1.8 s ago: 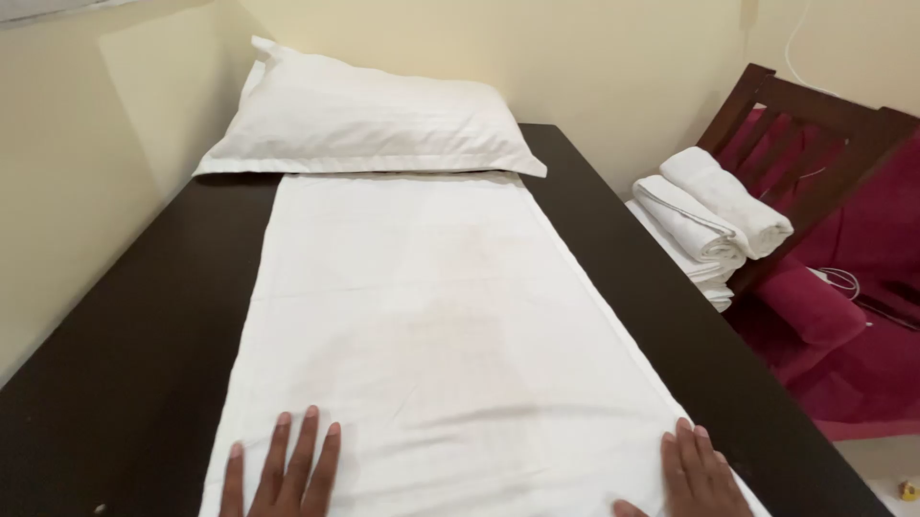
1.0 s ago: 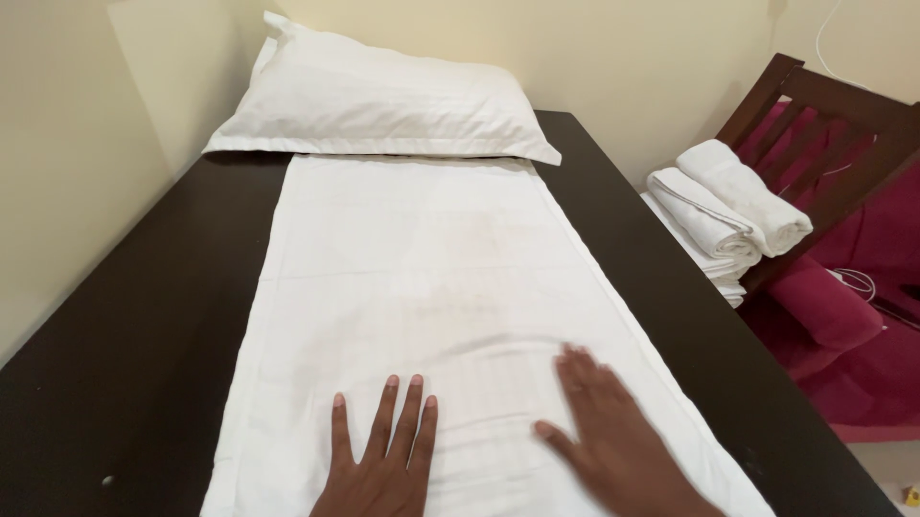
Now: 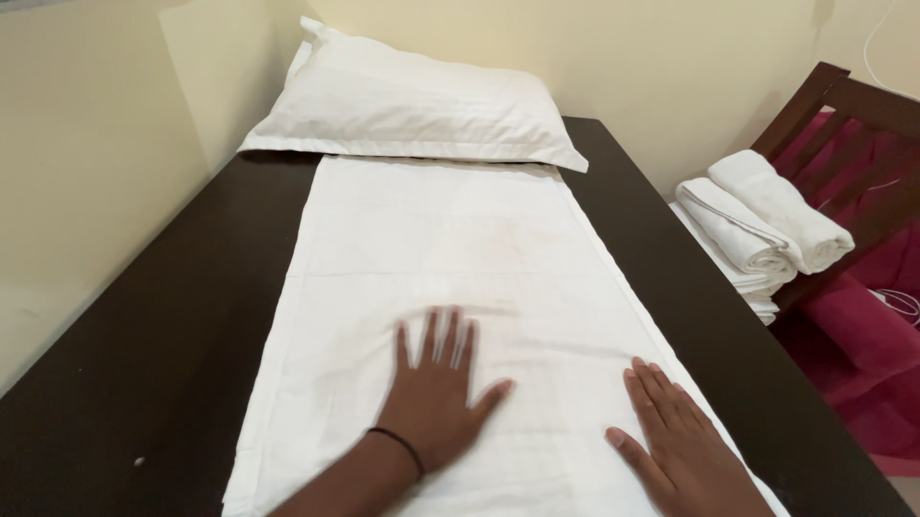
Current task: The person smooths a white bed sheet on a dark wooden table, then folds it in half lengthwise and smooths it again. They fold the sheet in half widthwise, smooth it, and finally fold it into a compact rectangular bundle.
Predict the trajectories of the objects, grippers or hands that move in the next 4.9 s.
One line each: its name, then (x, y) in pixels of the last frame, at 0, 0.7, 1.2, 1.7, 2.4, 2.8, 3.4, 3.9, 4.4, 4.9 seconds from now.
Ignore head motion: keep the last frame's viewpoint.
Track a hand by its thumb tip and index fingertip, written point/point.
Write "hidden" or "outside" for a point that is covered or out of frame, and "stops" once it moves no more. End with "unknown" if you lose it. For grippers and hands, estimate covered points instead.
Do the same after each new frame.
white bed sheet: (463, 323) (453, 322) (455, 316) (459, 315) (453, 315) (451, 315) (457, 296) (449, 296) (455, 299) (451, 305)
left hand: (511, 389)/(469, 323) (362, 364)/(340, 311) (370, 362)/(352, 304) (373, 361)/(351, 307) (522, 291)/(498, 255) (371, 263)/(335, 234) (367, 278)/(343, 231) (373, 262)/(338, 231) (375, 265)/(339, 233) (494, 254)/(464, 217)
right hand: (620, 432)/(636, 370) (378, 426)/(417, 338) (372, 331)/(409, 285) (569, 312)/(597, 276) (580, 316)/(603, 279) (578, 317)/(601, 280) (335, 283)/(352, 248) (435, 252)/(459, 226) (545, 259)/(566, 234) (550, 276)/(574, 248)

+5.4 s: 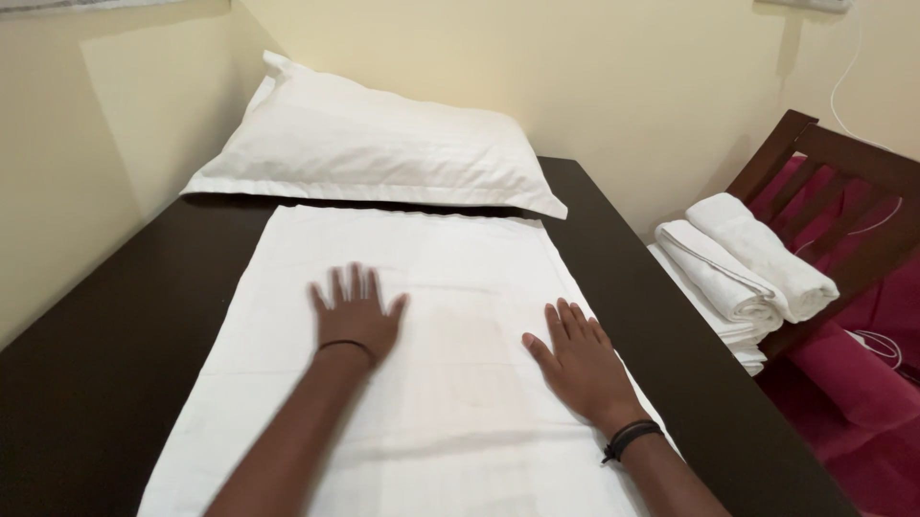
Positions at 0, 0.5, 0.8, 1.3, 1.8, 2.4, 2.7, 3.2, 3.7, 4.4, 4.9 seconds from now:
white bed sheet: (410, 368) (411, 356) (416, 347) (406, 347) (406, 345) (404, 340) (404, 335) (415, 332) (415, 332) (401, 340) (398, 339)
left hand: (402, 299)/(369, 267) (348, 295)/(310, 262) (331, 312)/(315, 262) (347, 294)/(312, 262) (459, 283)/(441, 248) (337, 258)/(309, 231) (333, 256)/(304, 229) (337, 256)/(307, 231) (337, 256)/(307, 231) (415, 250)/(379, 212) (401, 247)/(369, 224)
right hand: (528, 341)/(553, 306) (405, 314)/(426, 278) (313, 294)/(345, 274) (456, 285)/(474, 259) (496, 287)/(517, 261) (498, 287)/(515, 262) (482, 281)/(504, 255) (344, 272)/(349, 242) (484, 249)/(503, 229) (487, 270)/(508, 245) (488, 267)/(508, 244)

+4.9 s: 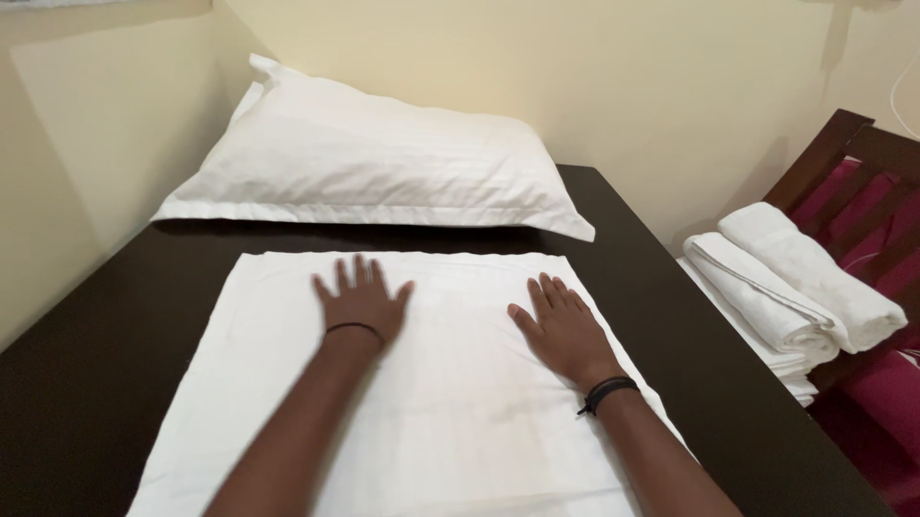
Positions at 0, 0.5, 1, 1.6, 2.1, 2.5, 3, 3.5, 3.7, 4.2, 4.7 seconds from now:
white bed sheet: (407, 398) (413, 394) (428, 392) (423, 403) (424, 409) (411, 407) (411, 405) (416, 404) (411, 403) (427, 397) (421, 400)
left hand: (409, 285)/(371, 258) (330, 285)/(300, 253) (326, 309)/(305, 253) (329, 286)/(302, 255) (329, 285)/(304, 255) (368, 272)/(342, 239) (461, 289)/(443, 260) (315, 289)/(288, 259) (313, 289)/(287, 259) (312, 295)/(290, 256) (314, 287)/(288, 258)
right hand: (513, 311)/(535, 279) (490, 304)/(525, 275) (295, 292)/(299, 271) (430, 277)/(459, 255) (518, 277)/(546, 256) (516, 277)/(546, 254) (517, 278)/(546, 254) (510, 278)/(544, 253) (439, 276)/(472, 249) (295, 287)/(329, 265) (424, 285)/(449, 256)

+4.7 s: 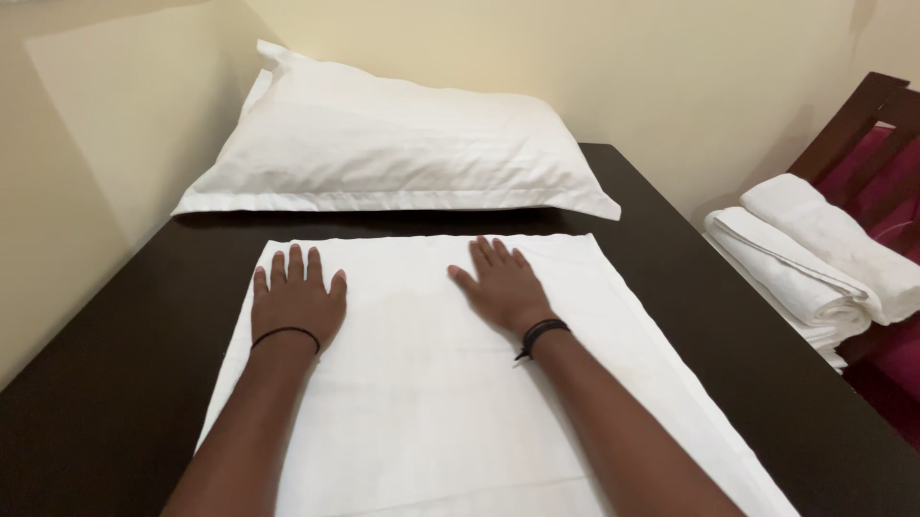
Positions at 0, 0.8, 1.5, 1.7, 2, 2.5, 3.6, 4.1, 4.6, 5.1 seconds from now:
white bed sheet: (453, 388) (441, 391) (452, 391) (453, 391) (453, 394) (446, 404) (453, 392) (448, 417) (452, 412) (460, 414)
left hand: (340, 276)/(311, 247) (459, 282)/(441, 245) (348, 295)/(320, 260) (340, 296)/(313, 262) (340, 296)/(313, 262) (337, 295)/(311, 261) (345, 273)/(323, 243) (519, 328)/(497, 287) (344, 324)/(320, 284) (346, 326)/(321, 286)
right hand: (452, 271)/(475, 241) (541, 264)/(562, 238) (542, 264)/(564, 238) (538, 259)/(566, 236) (356, 307)/(398, 282) (360, 330)/(397, 284) (532, 289)/(554, 258) (532, 289)/(549, 258) (532, 287)/(552, 257) (349, 339)/(392, 292)

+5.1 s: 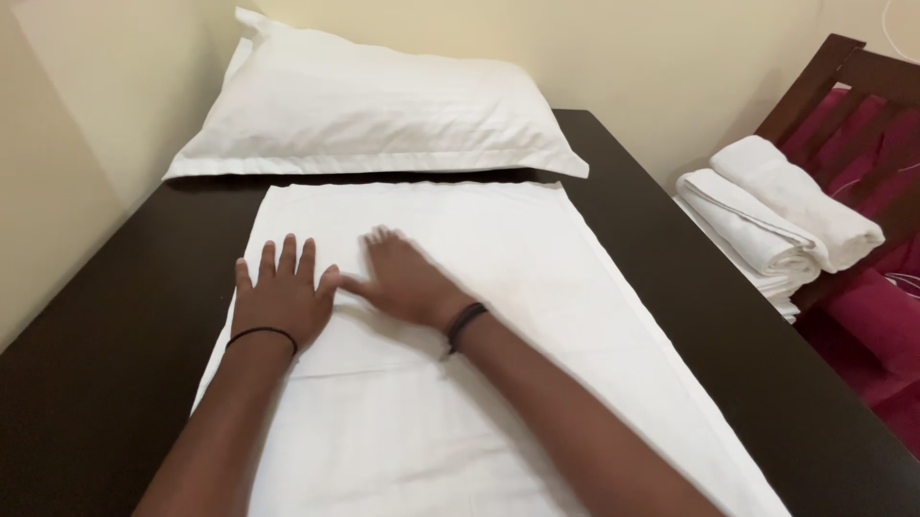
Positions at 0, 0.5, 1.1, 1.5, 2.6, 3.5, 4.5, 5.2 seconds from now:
white bed sheet: (438, 352) (435, 358) (435, 355) (434, 353) (424, 356) (428, 354) (429, 354) (419, 357)
left hand: (331, 275)/(306, 241) (329, 279)/(304, 244) (327, 277)/(302, 242) (328, 271)/(303, 238) (376, 290)/(353, 253) (335, 296)/(310, 258) (333, 287)/(308, 253) (546, 320)/(519, 274)
right hand: (333, 283)/(373, 245) (348, 286)/(373, 243) (532, 259)/(544, 228) (526, 256)/(538, 226) (523, 250)/(535, 220) (333, 311)/(330, 280) (519, 278)/(535, 245) (528, 283)/(536, 242)

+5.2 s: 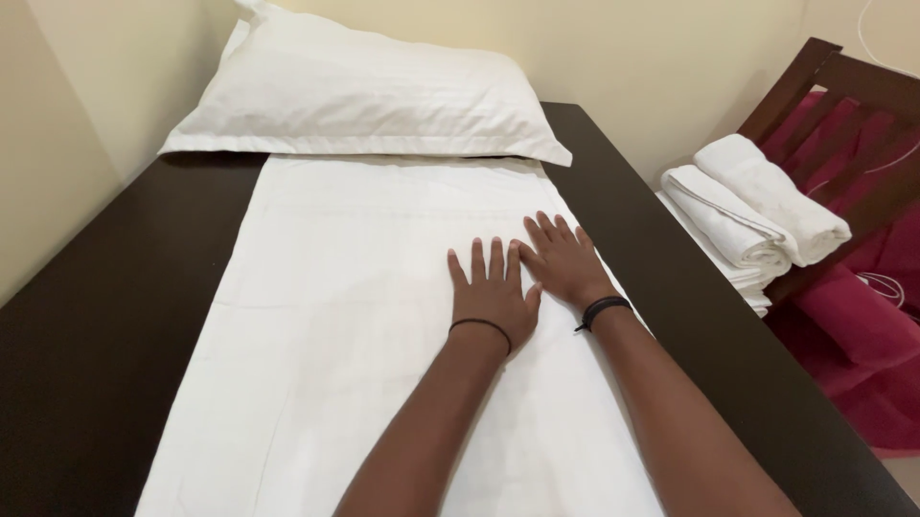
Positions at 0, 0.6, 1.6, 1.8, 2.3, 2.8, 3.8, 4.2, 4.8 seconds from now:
white bed sheet: (414, 319) (419, 322) (428, 340) (425, 336) (427, 339) (424, 348) (434, 358) stops
left hand: (533, 287)/(510, 245) (333, 283)/(307, 246) (334, 286)/(308, 247) (335, 285)/(310, 246) (422, 303)/(405, 261) (434, 335)/(410, 288) (340, 357)/(322, 296) (345, 340)/(317, 292) (348, 326)/(324, 279)
right hand: (517, 254)/(527, 218) (507, 249)/(530, 222) (430, 298)/(453, 255) (504, 287)/(521, 252) (534, 285)/(548, 250) (535, 286)/(549, 252) (285, 375)/(343, 308) (465, 361)/(491, 304) (547, 336)/(565, 291)

